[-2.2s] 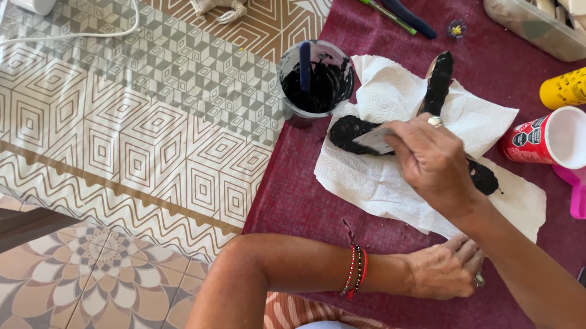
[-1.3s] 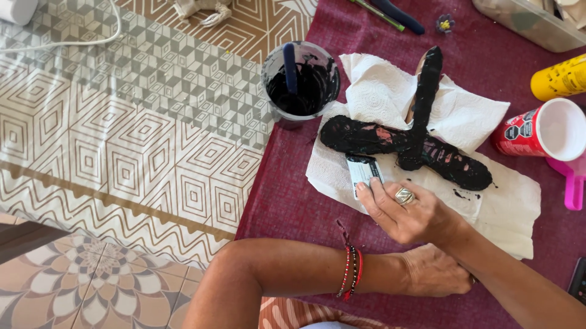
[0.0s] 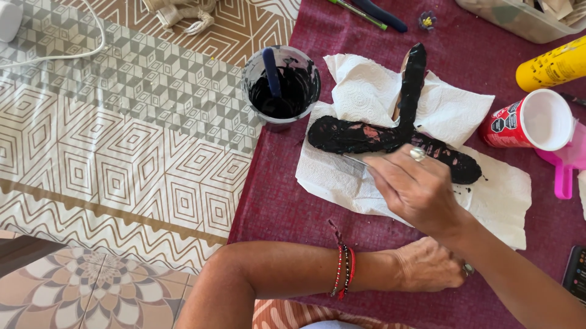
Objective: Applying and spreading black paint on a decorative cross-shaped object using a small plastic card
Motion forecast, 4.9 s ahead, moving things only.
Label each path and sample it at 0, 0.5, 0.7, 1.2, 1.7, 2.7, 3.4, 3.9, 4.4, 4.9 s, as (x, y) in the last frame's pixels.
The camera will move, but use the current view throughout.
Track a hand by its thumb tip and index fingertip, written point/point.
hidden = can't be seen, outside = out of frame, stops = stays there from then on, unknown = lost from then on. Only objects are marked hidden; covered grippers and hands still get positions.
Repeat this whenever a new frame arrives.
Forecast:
small white plastic card: (359, 159) (379, 155) (364, 155) (387, 147) (373, 172) (384, 171) (374, 170) (369, 161) (369, 160) (374, 152)
left hand: (448, 255)/(441, 268) (451, 260)/(449, 265) (449, 258)/(444, 268) (458, 259)/(455, 256) (451, 257)/(445, 267) (449, 260)/(444, 268) (450, 258)/(444, 267) (448, 255)/(439, 269) (449, 256)/(442, 270) (451, 258)/(445, 268)
right hand: (370, 165)/(370, 159) (389, 148)/(392, 143) (372, 152)/(375, 147) (396, 149)/(403, 140) (381, 178)/(375, 178) (398, 176)/(384, 179) (378, 175)/(376, 173) (382, 161)/(376, 161) (389, 160)/(382, 159) (394, 151)/(385, 151)

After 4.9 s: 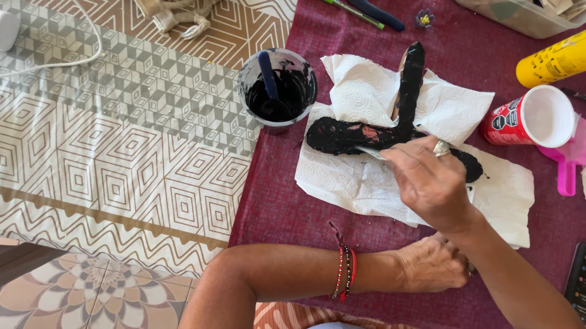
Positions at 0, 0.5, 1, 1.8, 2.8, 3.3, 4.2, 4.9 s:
small white plastic card: (374, 154) (360, 155) (365, 153) (373, 173) (376, 179) (370, 168) (389, 165) (394, 146)
left hand: (454, 257)/(448, 268) (449, 259)/(443, 274) (451, 261)/(446, 273) (448, 261)/(440, 273) (450, 262)/(448, 270) (450, 259)/(441, 271) (452, 260)/(446, 266) (463, 258)/(466, 246)
right hand: (393, 151)/(385, 152) (386, 148)/(375, 149) (384, 150)/(380, 147) (380, 181)/(378, 180) (383, 189)/(379, 188) (379, 170)/(377, 171) (400, 166)/(395, 168) (430, 138)/(407, 142)

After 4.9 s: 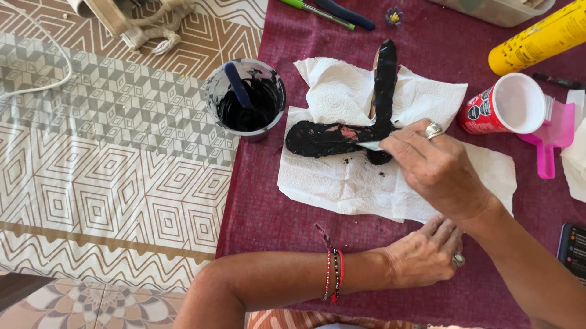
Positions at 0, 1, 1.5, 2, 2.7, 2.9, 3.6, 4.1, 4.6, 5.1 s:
small white plastic card: (372, 145) (365, 147) (387, 137) (381, 144) (391, 130) (406, 129) (316, 144) (322, 145) (340, 147) (373, 148)
right hand: (407, 135)/(384, 140) (402, 122)/(385, 139) (425, 127)/(403, 133) (387, 142)/(388, 127) (394, 129)/(391, 106) (413, 129)/(418, 113) (358, 130)/(323, 141) (344, 139)/(326, 148) (362, 149)/(346, 152) (398, 148)/(378, 152)

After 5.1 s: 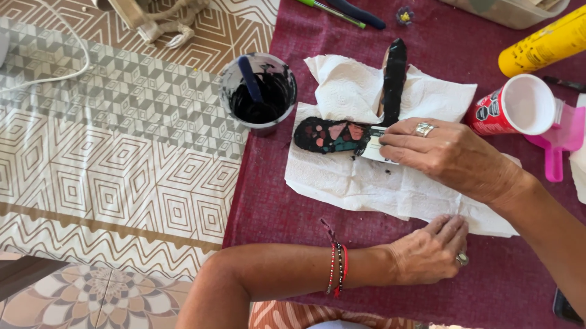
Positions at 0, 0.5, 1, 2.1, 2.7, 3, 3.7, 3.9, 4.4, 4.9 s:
small white plastic card: (378, 146) (416, 151) (421, 156) (380, 142) (374, 154) (379, 154) (388, 152) (372, 153) (372, 154) (384, 149)
left hand: (456, 253)/(465, 234) (459, 255)/(465, 237) (455, 251)/(455, 246) (454, 254)/(462, 240) (452, 253)/(453, 245) (445, 252)/(446, 255) (447, 254)/(447, 254) (445, 252)/(443, 255) (449, 251)/(448, 249) (455, 251)/(453, 247)
right hand: (403, 147)/(384, 150) (431, 154)/(425, 151) (421, 176)/(426, 162) (405, 135)/(396, 135) (395, 158)/(397, 154) (391, 160)/(389, 161) (404, 155)/(406, 151) (397, 150)/(384, 152) (399, 153)/(388, 154) (407, 147)/(398, 149)

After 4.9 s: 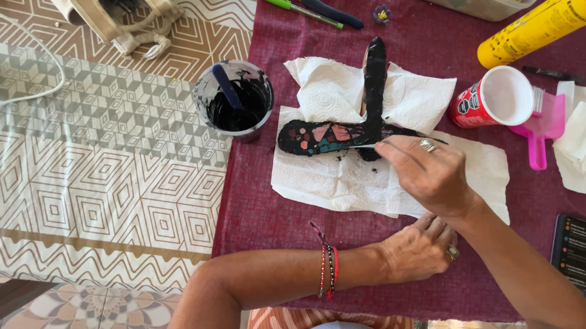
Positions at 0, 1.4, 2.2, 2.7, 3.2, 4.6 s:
small white plastic card: (365, 146) (394, 142) (391, 147) (394, 141) (417, 141) (432, 159)
left hand: (445, 243)/(443, 238) (450, 249)/(457, 225) (448, 247)/(453, 231) (450, 246)/(453, 230) (445, 247)/(453, 233) (444, 247)/(447, 238)
right hand: (388, 143)/(379, 146) (386, 122)/(397, 122) (390, 136)/(408, 139) (393, 131)/(416, 139) (418, 137)/(444, 147) (433, 161)/(454, 187)

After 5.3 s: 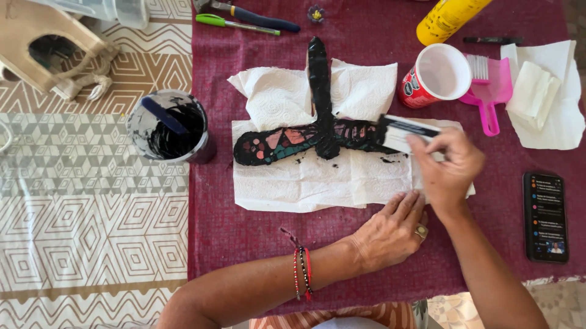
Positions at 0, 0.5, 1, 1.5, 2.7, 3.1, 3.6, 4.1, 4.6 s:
small white plastic card: (409, 136) (422, 137) (438, 144) (443, 141) (424, 141) (433, 139) (430, 139) (422, 142) (434, 144)
left hand: (419, 227)/(424, 210) (425, 230)/(425, 214) (426, 233)/(427, 212) (424, 234)/(428, 212) (431, 231)/(430, 210) (430, 230)/(431, 209) (426, 226)/(430, 208) stops
right hand: (410, 134)/(429, 152) (415, 137)/(438, 155) (434, 143)/(454, 165) (445, 136)/(464, 155) (429, 133)/(455, 140) (437, 132)/(461, 142) (435, 131)/(455, 143) (428, 132)/(447, 145) (437, 135)/(456, 146)

